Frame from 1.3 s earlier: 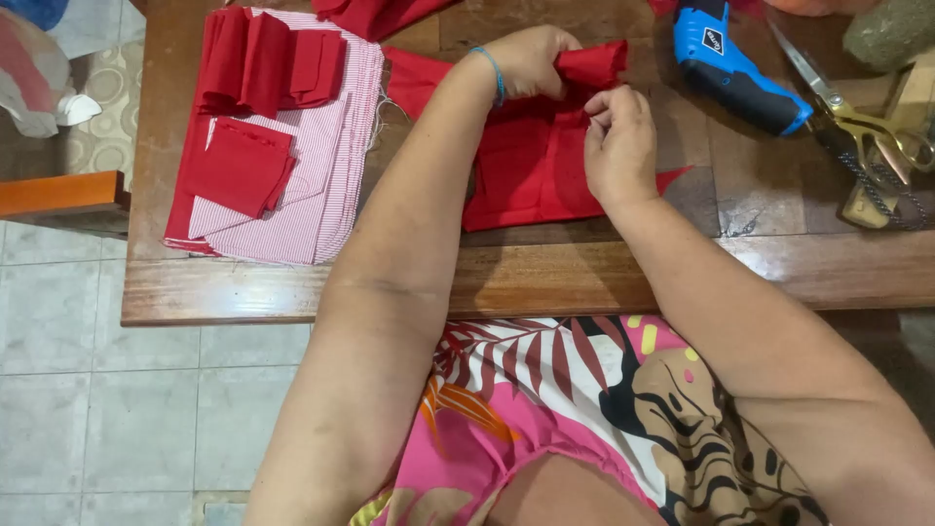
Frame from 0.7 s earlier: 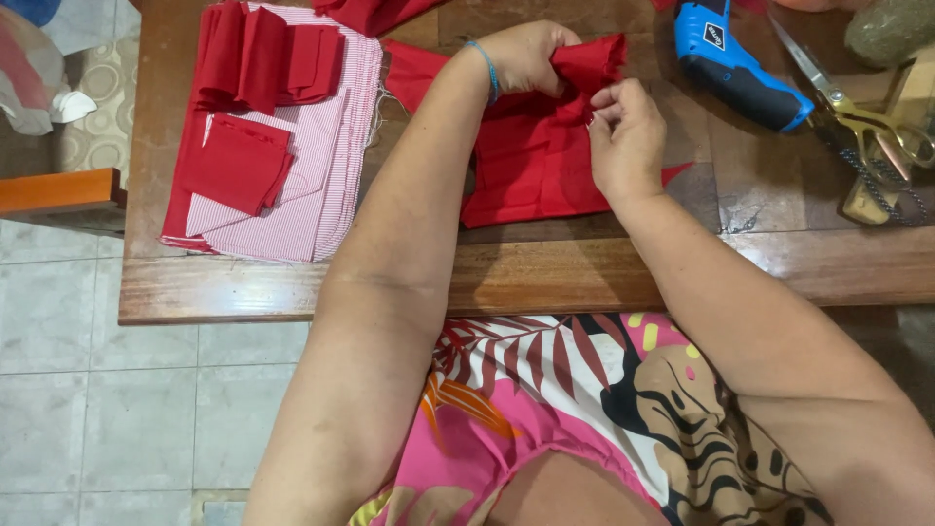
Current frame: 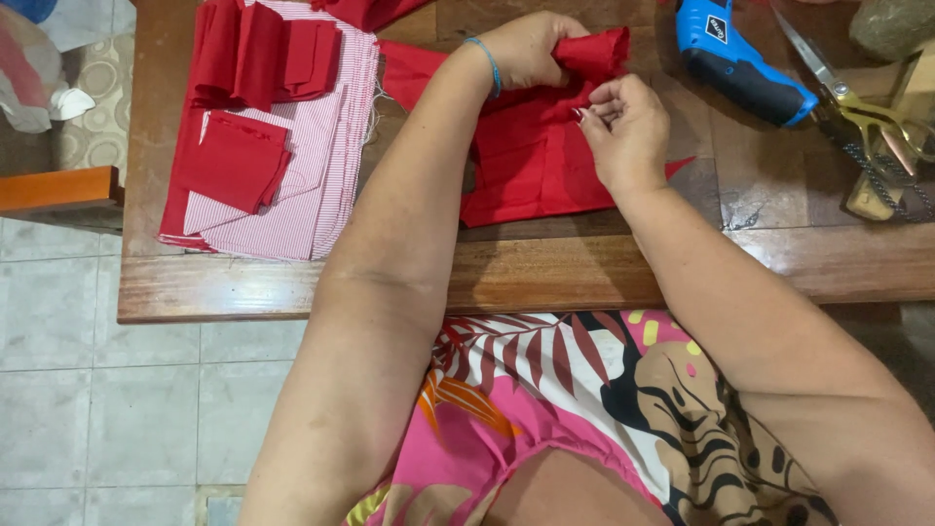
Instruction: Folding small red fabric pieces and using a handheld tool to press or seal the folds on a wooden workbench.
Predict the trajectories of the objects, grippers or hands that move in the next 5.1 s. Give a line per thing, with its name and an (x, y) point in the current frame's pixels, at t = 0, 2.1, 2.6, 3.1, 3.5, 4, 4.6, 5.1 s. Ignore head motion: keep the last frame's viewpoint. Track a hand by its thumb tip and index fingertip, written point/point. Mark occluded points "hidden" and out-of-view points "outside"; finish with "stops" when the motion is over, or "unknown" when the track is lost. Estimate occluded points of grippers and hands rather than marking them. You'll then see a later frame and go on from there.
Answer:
large red fabric piece with pinned patch: (535, 139) (533, 121) (526, 116) (534, 130) (532, 129) (534, 127) (541, 122) (532, 114)
left hand: (566, 86)/(590, 71) (568, 200)/(602, 184) (569, 194)/(593, 170) (576, 210)/(585, 192) (573, 189)/(579, 190) (581, 196)/(586, 178) (596, 194)/(593, 191) (589, 197)/(593, 185)

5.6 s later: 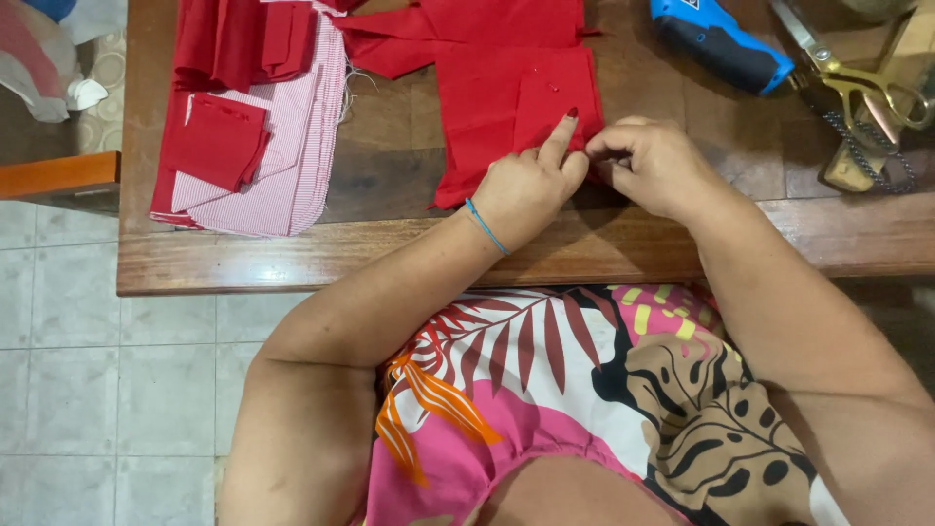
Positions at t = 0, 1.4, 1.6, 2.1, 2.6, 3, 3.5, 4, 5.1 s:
large red fabric piece with pinned patch: (508, 85) (512, 76) (511, 74) (517, 88) (519, 85) (516, 77) (518, 105) (532, 118) (532, 108)
left hand: (564, 155)/(565, 160) (555, 153)/(557, 156) (564, 162)/(553, 155) (567, 164)/(557, 158) (567, 171)/(564, 150) (558, 182)/(567, 165) (530, 234)/(544, 212) (553, 99)/(573, 54) (547, 94)/(543, 28)
right hand: (606, 168)/(590, 155) (606, 174)/(593, 158) (605, 174)/(593, 158) (595, 166)/(596, 159) (596, 185)/(598, 152) (602, 186)/(585, 173) (620, 220)/(598, 203) (624, 233)/(606, 183) (585, 248)/(575, 182)

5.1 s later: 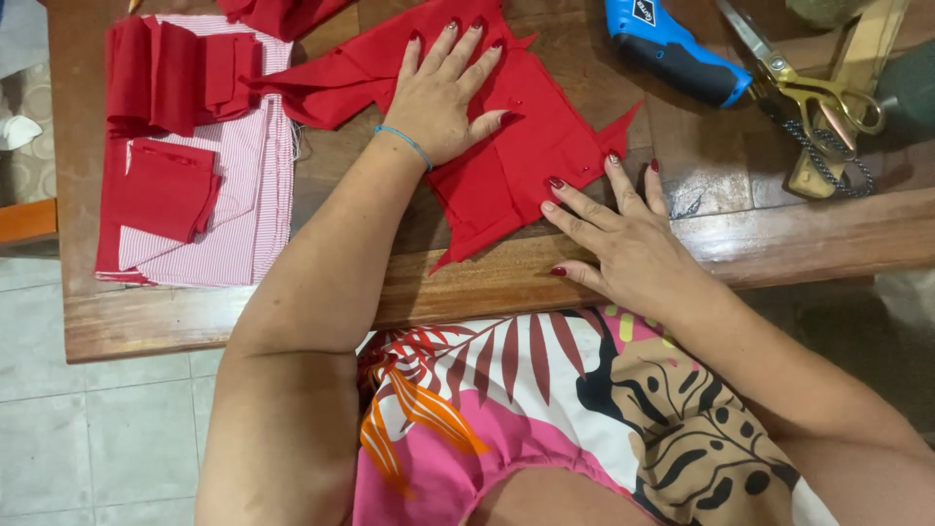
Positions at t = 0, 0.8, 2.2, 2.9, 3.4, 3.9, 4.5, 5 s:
large red fabric piece with pinned patch: (494, 129) (463, 104) (469, 113) stops
blue and black electric fabric cutter: (672, 50) (672, 50) (666, 65) (685, 210) (674, 194) (668, 197) (657, 189) (650, 186)
left hand: (507, 114)/(497, 48) (549, 186)/(581, 163) (549, 212)/(580, 172) (563, 212)/(590, 173) (563, 217)/(590, 177) (562, 216)/(590, 187) (553, 211)/(594, 189) (552, 212)/(596, 191)
right hand: (559, 271)/(543, 206) (570, 252)/(567, 196) (675, 77)/(704, 37) (731, 278)/(739, 232) (719, 255)/(732, 207) (715, 257)/(731, 200) (707, 249)/(715, 204) (697, 243)/(719, 228)

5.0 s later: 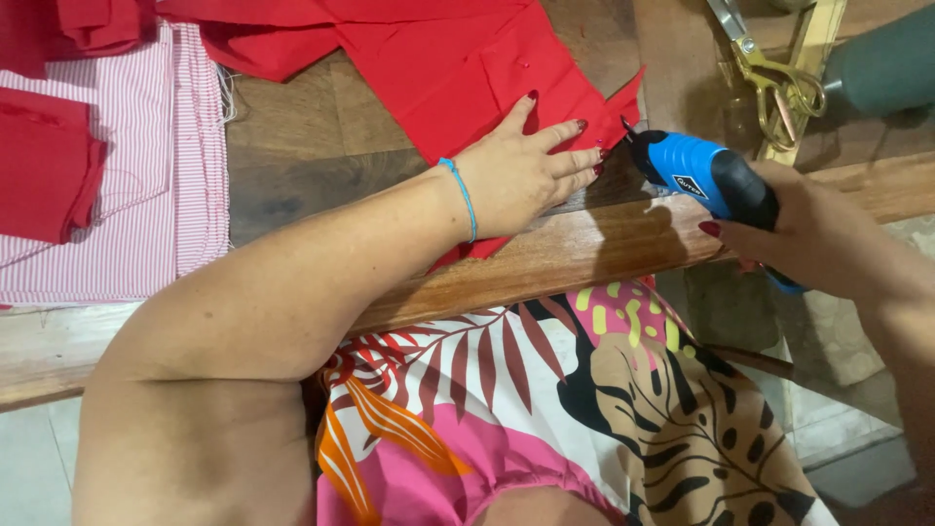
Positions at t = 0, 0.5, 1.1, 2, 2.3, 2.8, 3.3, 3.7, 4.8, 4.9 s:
large red fabric piece with pinned patch: (465, 73) (465, 73) (465, 73) (465, 73) (465, 73) (475, 87) (479, 93) (479, 96) (491, 98) (491, 97)
blue and black electric fabric cutter: (709, 178) (704, 172) (702, 172) (693, 161) (688, 156) (678, 148) (669, 141) (662, 133) (652, 110) (649, 106)
left hand: (549, 196)/(596, 173) (553, 202)/(599, 178) (551, 194)/(600, 158) (560, 202)/(602, 173) (563, 202)/(603, 174) (564, 206)/(607, 181) (572, 218)/(612, 192) (578, 228)/(615, 202) (593, 248)/(628, 223) (593, 248)/(629, 223)
right hand: (710, 232)/(726, 215) (701, 222)/(724, 213) (705, 222)/(731, 225) (697, 213)/(718, 198) (689, 207)/(714, 194) (677, 198)/(703, 188) (667, 192)/(692, 175) (664, 182)/(682, 162) (654, 159)/(668, 133) (648, 154)/(661, 138)

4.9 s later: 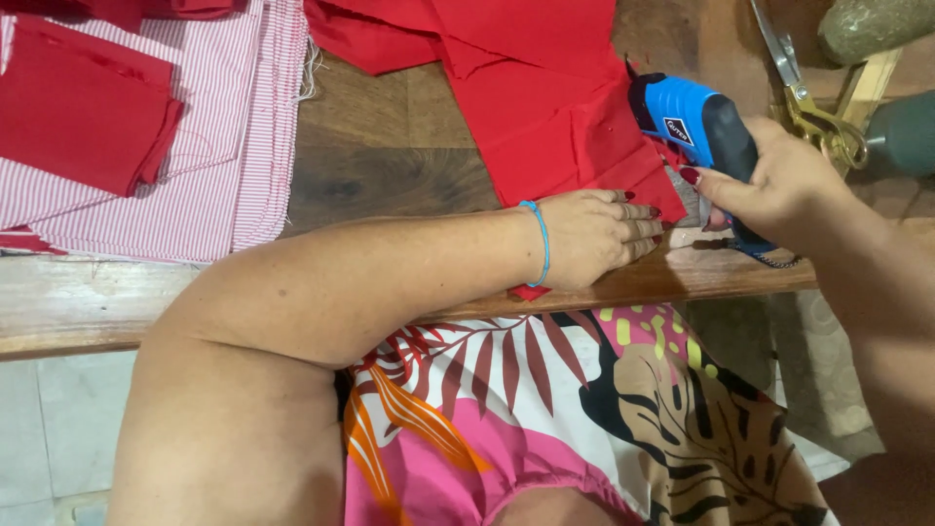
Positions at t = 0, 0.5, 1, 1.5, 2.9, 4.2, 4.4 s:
large red fabric piece with pinned patch: (544, 105) (539, 102) (525, 108) (478, 106) (486, 115) stops
blue and black electric fabric cutter: (698, 130) (733, 162) (753, 187) (706, 193) (674, 126) (644, 120) (634, 118)
left hand: (620, 261)/(657, 241) (641, 235)/(660, 190) (607, 231)/(619, 134) (544, 249)/(546, 174) (584, 260)/(567, 179) stops
right hand: (693, 176)/(704, 162) (746, 205)/(760, 195) (758, 231)/(756, 198) (739, 241)/(732, 179) (700, 164)/(697, 108) (670, 160)/(673, 100) (662, 160)/(666, 95)

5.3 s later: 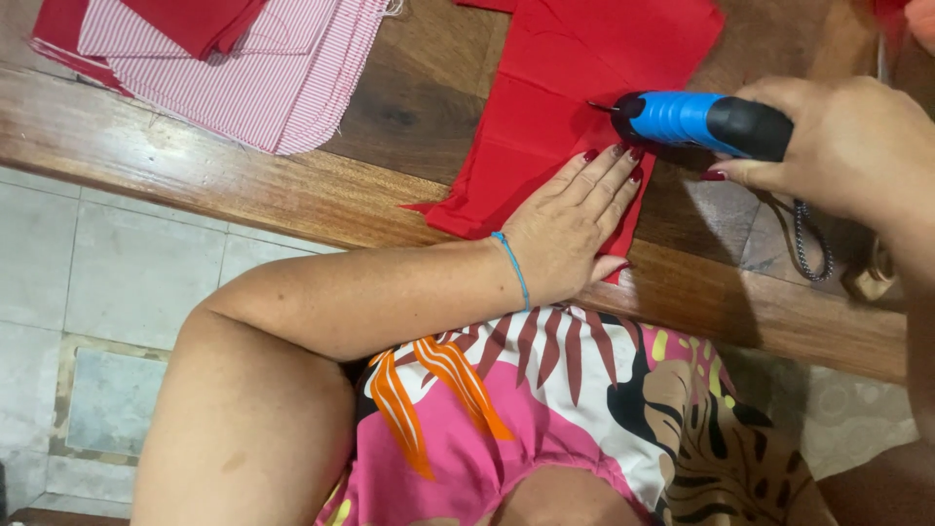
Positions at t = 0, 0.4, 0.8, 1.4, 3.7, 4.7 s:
large red fabric piece with pinned patch: (570, 88) (570, 88) (570, 88) (650, 96) hidden (629, 94)
blue and black electric fabric cutter: (704, 124) (720, 130) (854, 206) (857, 283) (846, 274) (766, 279)
left hand: (627, 265)/(639, 178) (628, 266)/(640, 179) (590, 234)/(635, 179) (676, 142)/(686, 47) unknown
right hand: (722, 173)/(746, 102) (738, 182)/(750, 116) (833, 267)/(862, 215) (824, 310)/(829, 280) (837, 298)/(838, 275) (754, 334)/(795, 291)

